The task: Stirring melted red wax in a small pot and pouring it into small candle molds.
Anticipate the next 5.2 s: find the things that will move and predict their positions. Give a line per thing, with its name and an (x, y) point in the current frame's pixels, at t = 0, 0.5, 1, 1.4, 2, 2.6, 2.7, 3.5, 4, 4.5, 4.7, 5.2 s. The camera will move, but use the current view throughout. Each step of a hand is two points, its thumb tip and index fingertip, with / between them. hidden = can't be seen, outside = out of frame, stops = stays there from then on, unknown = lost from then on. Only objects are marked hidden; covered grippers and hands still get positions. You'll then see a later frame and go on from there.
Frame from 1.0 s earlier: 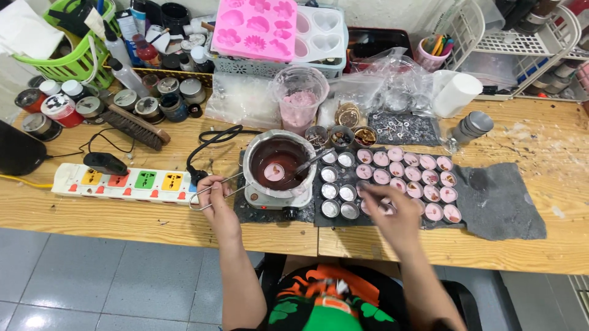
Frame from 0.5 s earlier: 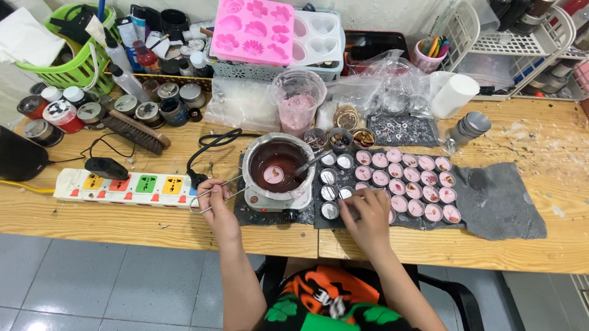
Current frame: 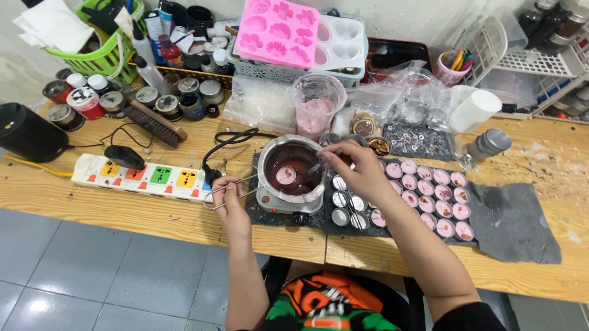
metal spoon: (317, 166) (317, 164) (316, 158) (310, 159) (313, 162) (312, 178) (312, 177) (310, 178) (311, 180) (313, 180) (313, 170) (308, 170)
right hand: (327, 159)/(322, 153) (332, 147)/(331, 146) (351, 134)/(342, 139) (322, 164)/(321, 159) (326, 173)/(316, 166) (325, 186)/(314, 179) (328, 184)/(320, 180) (321, 189)/(312, 179) (327, 186)/(318, 180) (327, 182)/(323, 180) (324, 178)/(323, 172) (321, 179)/(317, 174)

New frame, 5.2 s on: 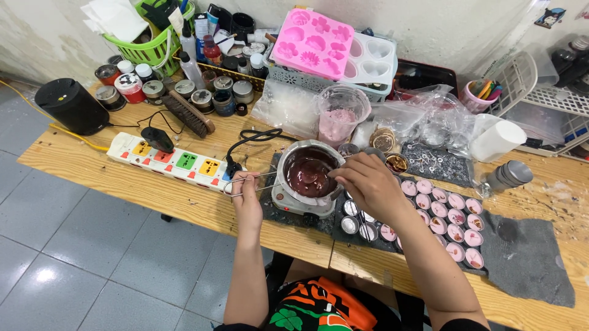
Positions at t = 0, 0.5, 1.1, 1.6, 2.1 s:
metal spoon: (326, 170) (326, 171) (325, 177) (328, 178) (337, 180)
left hand: (249, 177)/(257, 176) (250, 176)/(256, 176) (267, 195)/(251, 173) (274, 192)/(263, 172) (278, 194)/(267, 176)

